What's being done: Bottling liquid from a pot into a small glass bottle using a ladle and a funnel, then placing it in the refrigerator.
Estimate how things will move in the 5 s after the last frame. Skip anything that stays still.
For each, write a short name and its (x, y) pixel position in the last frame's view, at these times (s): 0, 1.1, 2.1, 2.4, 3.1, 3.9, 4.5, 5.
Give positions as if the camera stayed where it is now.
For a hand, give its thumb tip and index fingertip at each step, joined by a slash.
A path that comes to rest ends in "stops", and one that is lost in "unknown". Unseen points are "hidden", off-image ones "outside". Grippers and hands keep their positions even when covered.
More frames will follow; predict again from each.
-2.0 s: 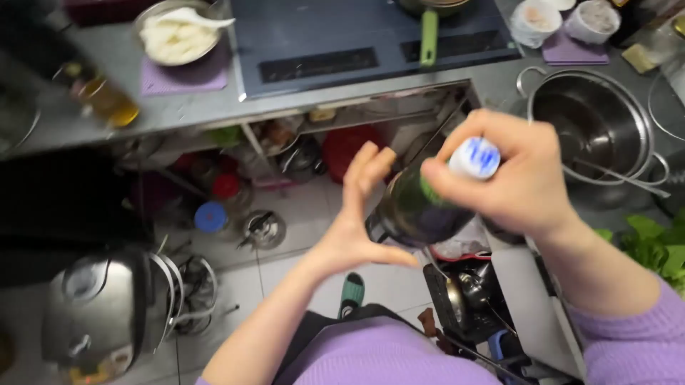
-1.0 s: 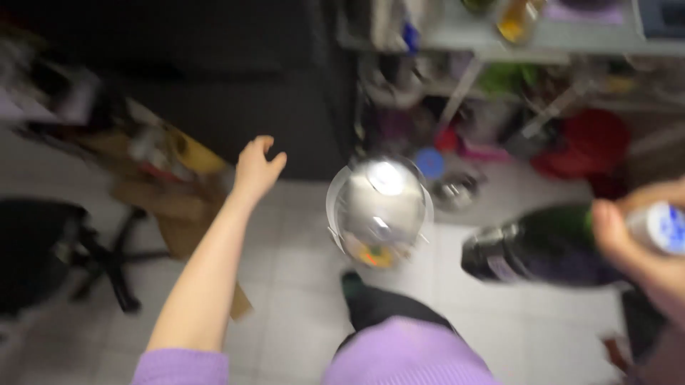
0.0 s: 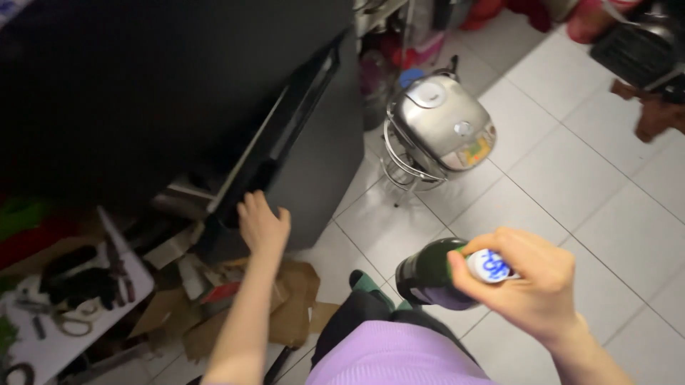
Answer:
large green plastic bottle: (441, 274) (379, 359) (296, 187) (300, 202) (301, 187) (295, 194) (299, 179) (290, 127)
lower refrigerator door: (300, 171) (412, 146) stops
left hand: (279, 210)/(262, 198) (389, 384)/(385, 308) (306, 208)/(292, 172) (307, 218)/(300, 186) (292, 176)/(310, 175) (289, 187)/(303, 192) (266, 161)/(286, 159) (258, 105)/(265, 98)
right hand: (453, 248)/(469, 260) outside (283, 187)/(289, 168) (292, 200)/(294, 188) (281, 186)/(283, 177) (282, 193)/(281, 187) (290, 178)/(291, 176) (303, 141)/(302, 141)

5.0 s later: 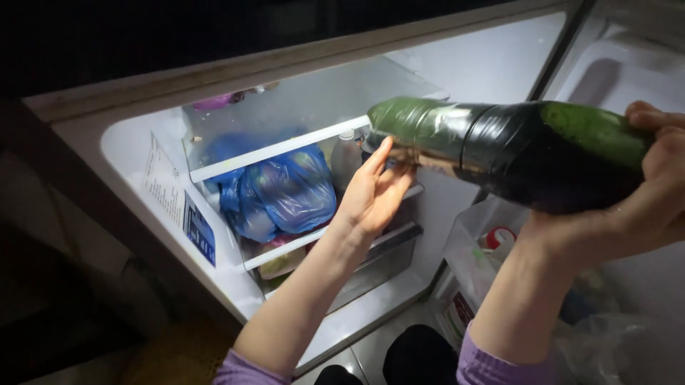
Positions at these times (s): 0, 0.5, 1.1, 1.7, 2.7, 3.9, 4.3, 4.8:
large green plastic bottle: (519, 150) (469, 102) (384, 77) (389, 75) hidden hidden hidden hidden
lower refrigerator door: (605, 267) (605, 267) (605, 267) (605, 267) outside (349, 277) (349, 277) hidden
small glass bottle: (346, 158) (346, 158) (346, 158) (351, 154) (503, 153) hidden hidden hidden
small white and blue bottle cap: (347, 135) (347, 135) (347, 135) (349, 137) (523, 104) hidden hidden hidden
left hand: (389, 140)/(402, 135) (374, 92)/(386, 96) (379, 182)/(369, 167) (365, 172)/(334, 145) (516, 204)/(469, 145) unknown
right hand: (669, 142)/(638, 156) (554, 93)/(551, 100) (388, 74)/(410, 60) (411, 150)/(424, 139) outside unknown

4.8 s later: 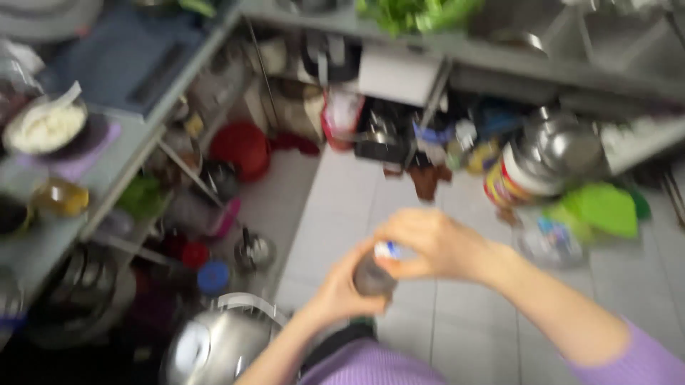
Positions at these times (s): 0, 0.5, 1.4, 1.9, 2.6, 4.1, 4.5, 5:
small glass bottle: (374, 274) (352, 83) outside outside outside outside stops
small white and blue bottle cap: (387, 251) (363, 57) outside outside outside outside stops
wide open steel pot: (310, 4) (310, 4) (310, 4) (310, 4) (310, 4) outside outside outside
left hand: (384, 302)/(377, 238) (355, 106)/(360, 71) outside outside outside outside outside outside
right hand: (378, 257)/(380, 243) (367, 56)/(357, 53) outside outside outside outside outside outside

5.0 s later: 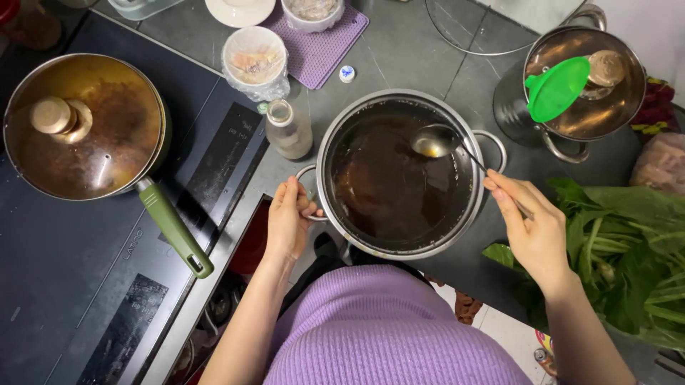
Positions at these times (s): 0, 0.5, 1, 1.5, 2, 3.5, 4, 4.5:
small glass bottle: (288, 130) (288, 130) (287, 130) (272, 145) (272, 191) (320, 193) hidden hidden
steel ladle: (460, 150) (464, 155) (474, 178) (443, 225) (435, 190) (437, 201) (433, 182) (438, 188)
green plastic funnel: (557, 89) (557, 89) (557, 89) (557, 89) (557, 89) (383, 128) (268, 259) (323, 260)
left hand: (290, 177)/(301, 195) (299, 180)/(285, 176) (310, 148)/(273, 115) (300, 161)/(254, 123) (302, 209)/(252, 161) (344, 219)/(309, 165) (329, 248)/(305, 224) (345, 274)/(320, 246)
right hand: (499, 191)/(489, 173) (501, 186)/(489, 176) (505, 214)/(491, 205) (505, 223)/(491, 260) (490, 189)/(469, 194) (427, 221)/(447, 148) (512, 182)/(512, 171) (499, 187)/(478, 189)

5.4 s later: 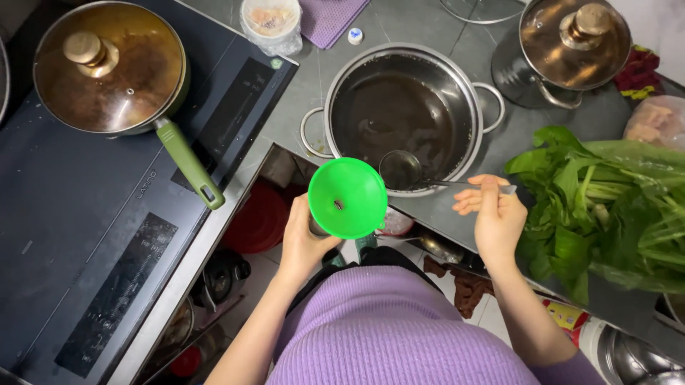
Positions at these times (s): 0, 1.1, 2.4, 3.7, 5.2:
small glass bottle: (324, 226) (337, 208) (329, 203) (336, 201) (329, 209)
steel ladle: (431, 182) (399, 154) (471, 137) (413, 148) (470, 138)
green plastic funnel: (348, 198) (356, 181) (332, 165) (354, 170) (334, 168)
left hand: (348, 231)/(322, 194) (359, 212)/(336, 183) (350, 211)/(323, 176) (356, 209)/(332, 168) (351, 214)/(320, 177)
right hand: (492, 179)/(472, 185) (507, 175)/(478, 175) (508, 152)/(496, 152) (535, 155)/(502, 159) (508, 146)/(496, 148)

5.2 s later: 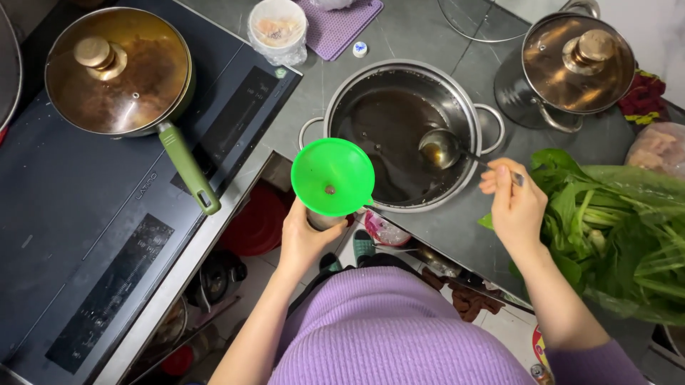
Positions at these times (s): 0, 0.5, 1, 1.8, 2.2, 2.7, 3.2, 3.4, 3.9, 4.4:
steel ladle: (468, 156) (443, 176) (424, 148) (425, 147) (468, 146) (474, 157) (473, 152) (471, 151) (476, 156) (479, 159)
green plastic funnel: (333, 178) (334, 178) (347, 176) (345, 173) (325, 170) (317, 176) (304, 174) (320, 172) (313, 177) (320, 175)
left hand: (345, 226)/(317, 187) (342, 227)/(319, 189) (350, 226)/(328, 183) (351, 226)/(332, 189) (332, 220)/(311, 193) (326, 222)/(312, 192) (335, 213)/(328, 194) (334, 209)/(330, 190) (344, 219)/(337, 199) (350, 218)/(342, 198)
right hand: (505, 166)/(493, 168) (522, 167)/(499, 177) (560, 145)/(523, 151) (540, 179)/(515, 167) (510, 163)/(497, 159) (507, 179)/(496, 175) (512, 174)/(499, 172) (520, 170)/(503, 169) (523, 165)/(508, 168) (537, 144)/(517, 158)

